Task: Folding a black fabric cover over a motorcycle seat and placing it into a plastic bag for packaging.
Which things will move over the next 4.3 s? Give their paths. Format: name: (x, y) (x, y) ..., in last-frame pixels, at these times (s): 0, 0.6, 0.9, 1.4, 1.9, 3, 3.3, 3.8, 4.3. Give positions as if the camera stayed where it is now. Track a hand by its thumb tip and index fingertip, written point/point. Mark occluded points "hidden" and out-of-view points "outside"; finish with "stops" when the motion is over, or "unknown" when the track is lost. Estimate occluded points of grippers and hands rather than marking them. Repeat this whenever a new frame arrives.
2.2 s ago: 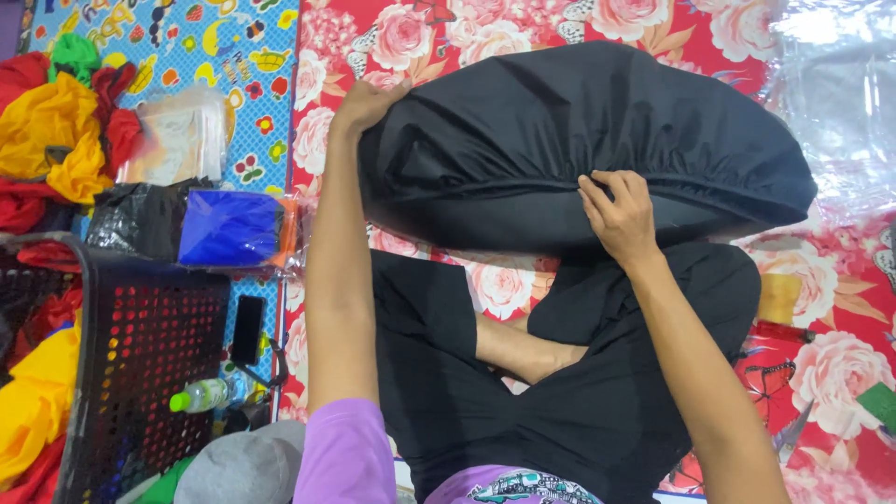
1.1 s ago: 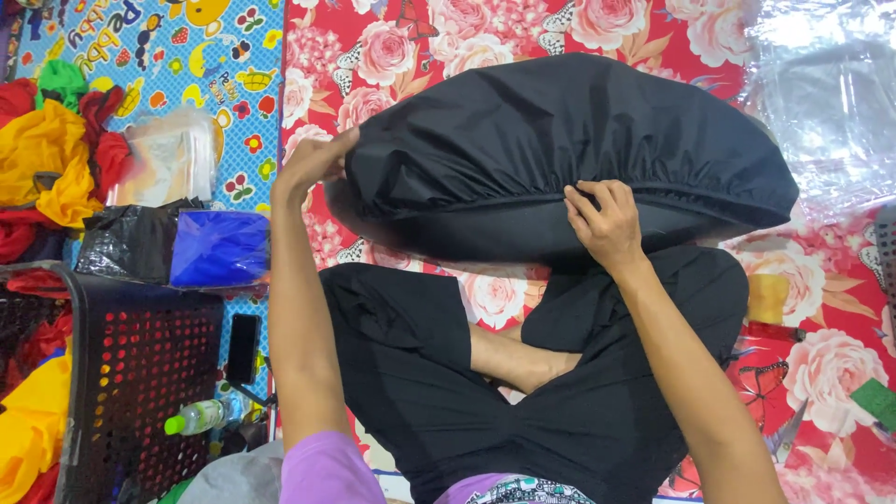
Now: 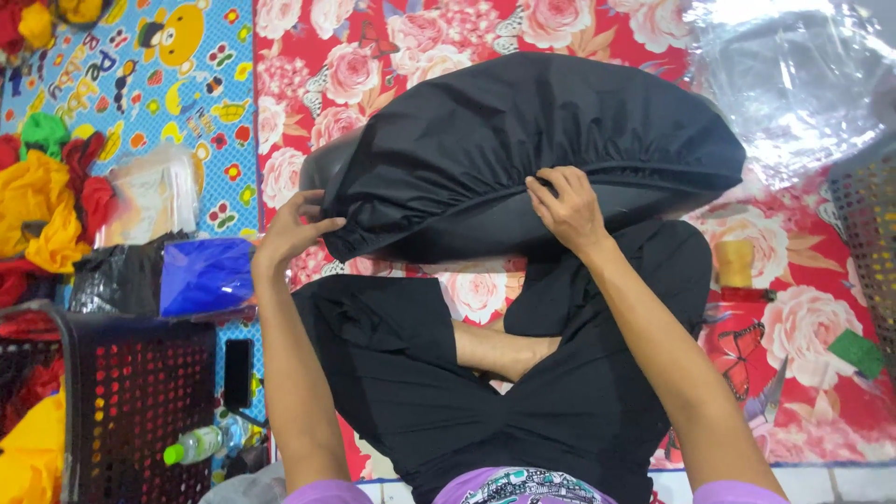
black fabric seat cover: (532, 133) (547, 131) (547, 128) (548, 132) (549, 123) (536, 139) (538, 134) (537, 138) (528, 136)
left hand: (343, 222)/(319, 195) (451, 88)/(435, 84) (479, 68)/(447, 85) (539, 70)/(518, 68) (508, 47)/(508, 28) (538, 188)/(544, 191) (535, 190)/(546, 184) stops
right hand: (528, 187)/(528, 180) (534, 193)/(530, 180) (534, 189)/(530, 176) (534, 186)/(533, 181) (539, 180)/(535, 173) (753, 182)/(773, 166) (760, 171)/(774, 143) (760, 166)/(741, 158) (731, 193)/(725, 191)

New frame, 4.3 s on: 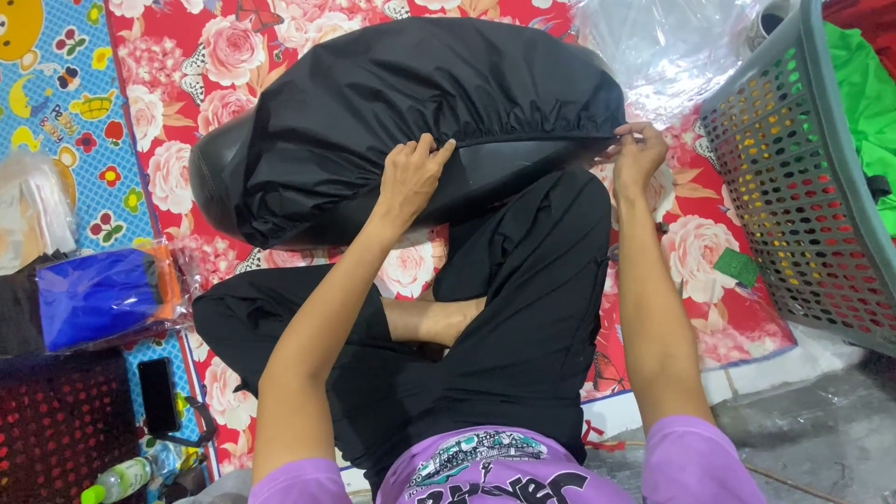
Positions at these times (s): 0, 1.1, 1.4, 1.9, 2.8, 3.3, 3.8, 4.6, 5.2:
black fabric seat cover: (427, 98) (416, 92) (407, 104) (386, 104) (335, 110) (317, 109) (319, 110) (411, 81) (436, 76)
left hand: (437, 147)/(452, 144) (383, 183)/(389, 159) (250, 226)/(236, 229) (186, 198)/(205, 206) (142, 239)/(141, 249) (150, 244)/(144, 252) (92, 201)/(52, 215) (519, 72)/(531, 67) (368, 159)/(349, 135)
right hand: (622, 135)/(617, 134) (612, 123)/(617, 135) (609, 124)/(607, 124) (611, 116)/(607, 115) (557, 105)/(563, 99) (370, 172)/(355, 135) (339, 206)/(335, 154) (510, 125)/(532, 122) (553, 93)/(562, 87)

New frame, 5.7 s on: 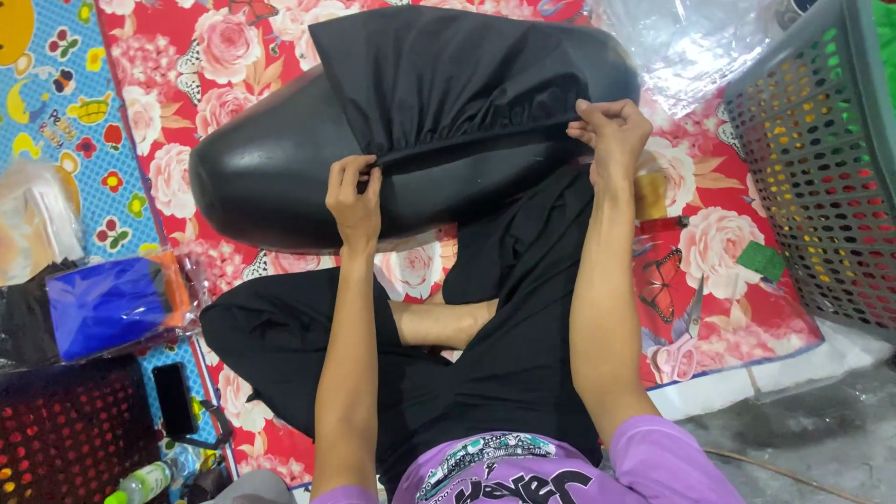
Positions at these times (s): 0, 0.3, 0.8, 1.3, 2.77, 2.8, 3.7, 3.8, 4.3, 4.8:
black fabric seat cover: (455, 81) (451, 84) (452, 87) (448, 89) (411, 114) (411, 113) (405, 123) (405, 123) (406, 122) (398, 113)
left hand: (373, 167)/(375, 160) (374, 166)/(375, 157) (374, 168)/(376, 158) (376, 175)/(375, 164) (276, 89)/(274, 93) (279, 90)/(275, 95) (275, 97)/(265, 107) (274, 95)/(266, 107) (269, 97)/(258, 89) (305, 149)/(274, 121)
right hand: (584, 102)/(596, 111) (575, 115)/(584, 119) (581, 116)/(591, 112) (573, 123)/(586, 125) (546, 98)/(559, 93) stops

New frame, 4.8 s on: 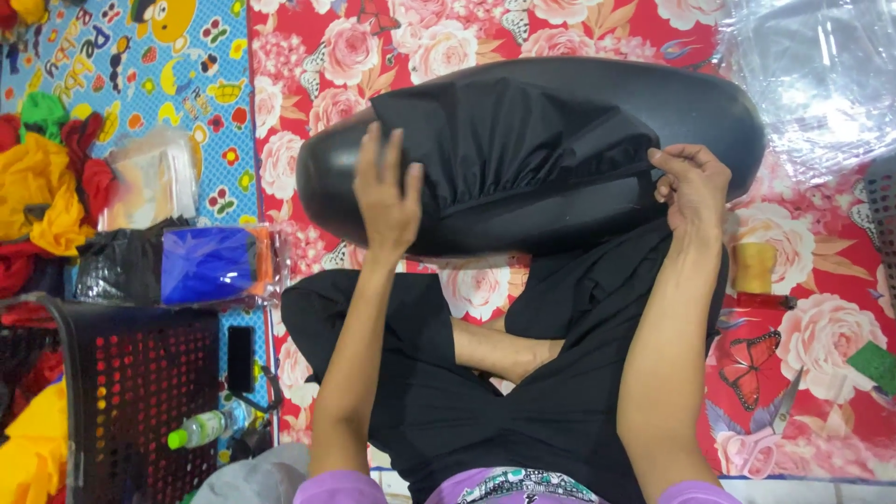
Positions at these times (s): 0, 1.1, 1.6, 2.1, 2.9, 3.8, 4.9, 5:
black fabric seat cover: (507, 140) (512, 132) (512, 157) (510, 185) (508, 204) (493, 182) (495, 156) (495, 154)
left hand: (414, 158)/(395, 128) (423, 196)/(435, 208) (427, 165)/(425, 164) (482, 264)/(501, 250) (504, 293)/(515, 273) (475, 224)/(479, 229) (474, 194)/(476, 211) (473, 194)/(476, 212)
right hand: (656, 153)/(672, 153) (659, 150)/(677, 145) (595, 275)/(618, 245) (496, 319)/(507, 301) (503, 341)/(524, 319) (511, 186)/(514, 197) (495, 164)/(514, 178) (496, 164)/(513, 171)

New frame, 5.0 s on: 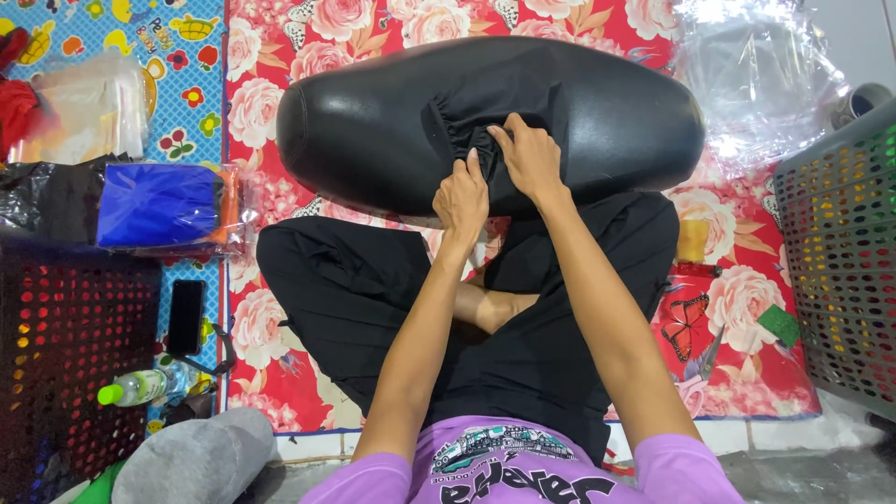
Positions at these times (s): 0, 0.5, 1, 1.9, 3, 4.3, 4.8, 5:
black fabric seat cover: (494, 119) (502, 120) (500, 127) (503, 130) (506, 127) (511, 122) (513, 117) (509, 124)
left hand: (473, 154)/(468, 177) (476, 167)/(473, 183) (476, 163)/(468, 178) (479, 218)/(493, 183) (477, 130)/(456, 123) (480, 93)/(464, 126) (523, 125)/(501, 86) (518, 130)/(492, 90)
right hand: (495, 127)/(508, 138) (474, 168)/(475, 147) (487, 176)/(477, 145) (491, 184)/(481, 145) (540, 128)/(536, 117) (561, 81)/(566, 92) (561, 82)/(565, 97) (560, 83)/(562, 102)

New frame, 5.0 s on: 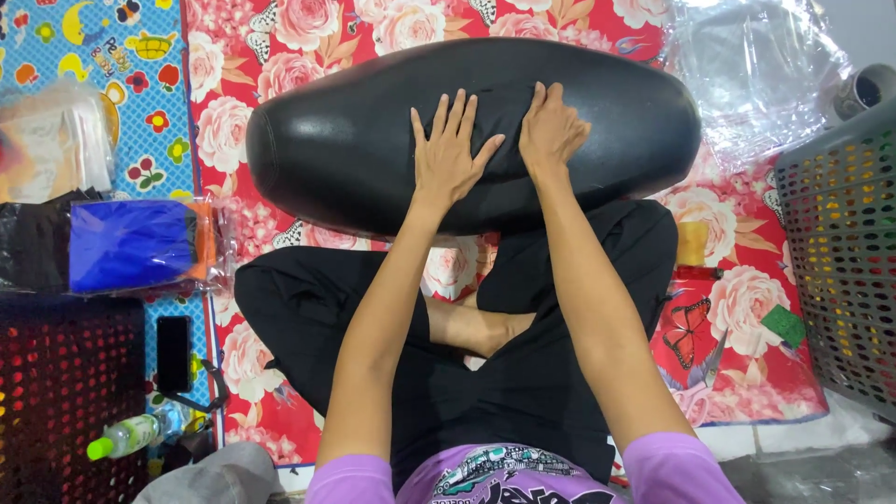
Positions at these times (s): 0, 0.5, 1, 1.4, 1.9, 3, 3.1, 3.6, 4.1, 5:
black fabric seat cover: (490, 133) (493, 134) (491, 130) (491, 134) (497, 130) (473, 140) (472, 138) (475, 134) (480, 123) (476, 132)
left hand: (500, 141)/(470, 98) (501, 139)/(470, 98) (490, 143)/(469, 97) (496, 139)/(465, 97) (496, 139)/(464, 96) (446, 140)/(424, 120) (443, 141)/(419, 123) (446, 139)/(423, 130) (457, 129)/(451, 98) (468, 175)/(448, 173)
right hand: (542, 86)/(545, 106) (534, 110)/(543, 110) (481, 146)/(491, 103) (501, 124)/(517, 81) (542, 98)/(557, 58) (491, 122)/(508, 79) (490, 123)/(508, 78) (496, 126)/(516, 75) (506, 126)/(513, 116) (502, 161)/(489, 154)

